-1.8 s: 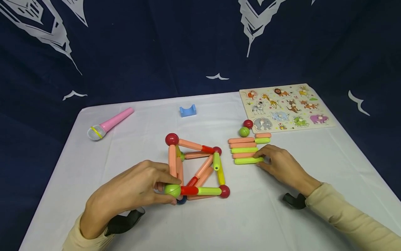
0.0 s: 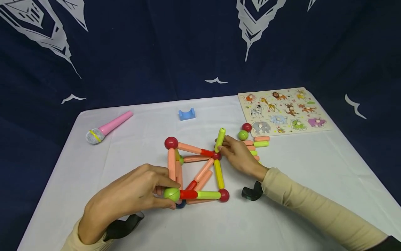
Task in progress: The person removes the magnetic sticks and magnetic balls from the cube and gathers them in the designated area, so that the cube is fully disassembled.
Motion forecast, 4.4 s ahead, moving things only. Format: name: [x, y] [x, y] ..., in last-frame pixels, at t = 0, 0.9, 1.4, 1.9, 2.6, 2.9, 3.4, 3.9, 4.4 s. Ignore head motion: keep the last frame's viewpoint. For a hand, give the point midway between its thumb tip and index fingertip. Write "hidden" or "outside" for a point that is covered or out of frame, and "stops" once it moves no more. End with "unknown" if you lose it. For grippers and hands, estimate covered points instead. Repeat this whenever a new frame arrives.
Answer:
long lime-green magnetic stick: [220, 140] [248, 172] [247, 170] [246, 170] [252, 170] stops
long peach magnetic stick: [203, 181] [203, 181] [203, 181] [203, 181] [202, 183] [203, 183] [206, 184] [218, 178] [250, 178]
right hand: [221, 145] [256, 172] [257, 174] [251, 170] [210, 182] [207, 183] [212, 184] [225, 179] [257, 180]

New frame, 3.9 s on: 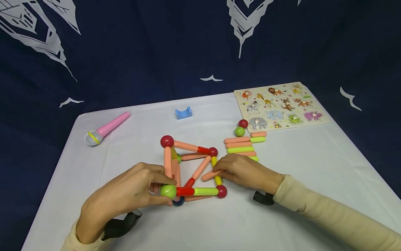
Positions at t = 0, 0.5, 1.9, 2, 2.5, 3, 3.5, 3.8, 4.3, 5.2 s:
magnetic stick-and-ball cube frame: [193, 174] [192, 174] [192, 171] [191, 171] [185, 166] [187, 171] [183, 173] stops
long peach magnetic stick: [212, 174] [245, 173] [232, 172] stops
green magnetic ball: [168, 192] [167, 193] [169, 192] [174, 193] [200, 182] [215, 178] stops
long peach magnetic stick: [167, 165] [167, 165] [166, 166] [167, 167] [175, 172] [187, 180] [186, 182] [197, 180] [202, 180] [203, 180]
short red magnetic stick: hidden hidden hidden hidden [184, 181] [197, 185] [194, 183] stops
long peach magnetic stick: [174, 168] [174, 168] [173, 170] [173, 173] [171, 178] [180, 190] [177, 190] stops
short red magnetic stick: [185, 191] [185, 191] [185, 191] [189, 189] [203, 171] [210, 166] stops
long lime-green magnetic stick: [206, 192] [206, 192] [205, 189] [208, 185] [209, 160] [206, 156] stops
red magnetic ball: [167, 142] [167, 142] [164, 143] [161, 145] [152, 161] [157, 182] [154, 186] stops
left hand: [179, 198] [179, 198] [168, 142] [166, 145] [157, 161] [166, 183] [176, 186] [208, 181] [219, 176] [217, 180]
right hand: [221, 175] [253, 175] [225, 189] [226, 184] [217, 154] [210, 150] [222, 152] [224, 167] [213, 179] [216, 177]

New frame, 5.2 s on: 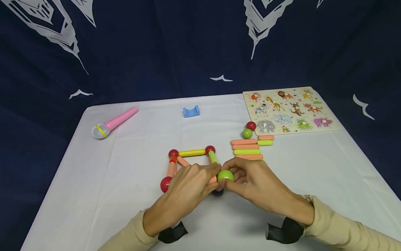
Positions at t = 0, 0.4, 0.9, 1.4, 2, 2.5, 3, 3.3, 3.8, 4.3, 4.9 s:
green magnetic ball: [226, 178] [226, 179] [259, 150] [252, 126] [237, 129] stops
long peach magnetic stick: [212, 180] [210, 179] [209, 179] [210, 180] [195, 180] [195, 180] [192, 183] [195, 189] [252, 155] [257, 176] [248, 180]
left hand: [226, 181] [223, 181] [219, 186] [223, 185] [176, 190] stops
right hand: [225, 178] [226, 178] [262, 151] [256, 125] [240, 127] [204, 161] [192, 185] [194, 192] [251, 159] [254, 177] [248, 183]

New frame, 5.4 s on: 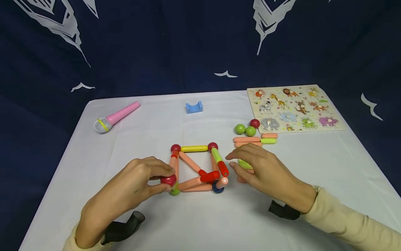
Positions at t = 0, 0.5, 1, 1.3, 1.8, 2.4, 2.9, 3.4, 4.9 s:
short red magnetic stick: [210, 176] [204, 180] [221, 171] [264, 141] [273, 145] [269, 145] stops
long peach magnetic stick: [190, 183] [190, 183] [190, 183] [190, 183] [190, 183] [190, 183] hidden hidden [277, 152]
right hand: [233, 166] [208, 184] [220, 176] [261, 146] [271, 147] [248, 146] [191, 192] [190, 198] [277, 154]

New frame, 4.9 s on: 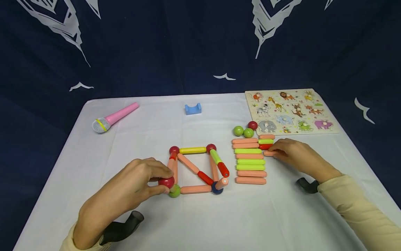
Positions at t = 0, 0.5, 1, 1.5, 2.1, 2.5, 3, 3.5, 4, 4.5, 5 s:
short red magnetic stick: [223, 169] [223, 169] [225, 172] [233, 163] [286, 138] [283, 141] stops
long lime-green magnetic stick: [216, 156] [216, 156] [216, 156] [216, 156] [216, 156] [216, 156] [219, 159] [219, 136] [229, 137] [284, 155] [280, 157]
right hand: [274, 155] [263, 154] [229, 172] [237, 163] [287, 141] [284, 138] [225, 158] [221, 144] [235, 142] [291, 157] [288, 159]

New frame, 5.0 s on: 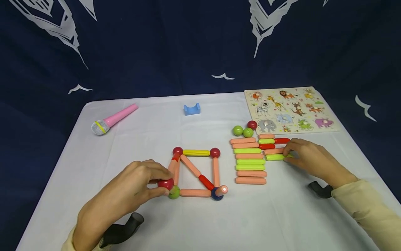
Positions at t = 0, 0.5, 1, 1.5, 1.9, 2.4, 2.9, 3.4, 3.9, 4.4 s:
magnetic stick-and-ball cube frame: [196, 172] [196, 172] [196, 172] [196, 172] [196, 173] [196, 172] [197, 173] [196, 172] [193, 171] [178, 168]
long peach magnetic stick: [222, 190] [222, 190] [219, 182] [261, 171] [289, 166] [282, 164] stops
red magnetic ball: [165, 183] [165, 183] [165, 183] [165, 183] [166, 183] [165, 183] [165, 183] [165, 183] [166, 188] [188, 176]
left hand: [176, 189] [176, 189] [175, 188] [175, 189] [176, 189] [175, 188] [175, 188] [170, 160] [176, 159] [162, 184]
right hand: [287, 159] [223, 192] [224, 189] [268, 173] [298, 166] [294, 167] [211, 185] [169, 187] [166, 193] [189, 182]

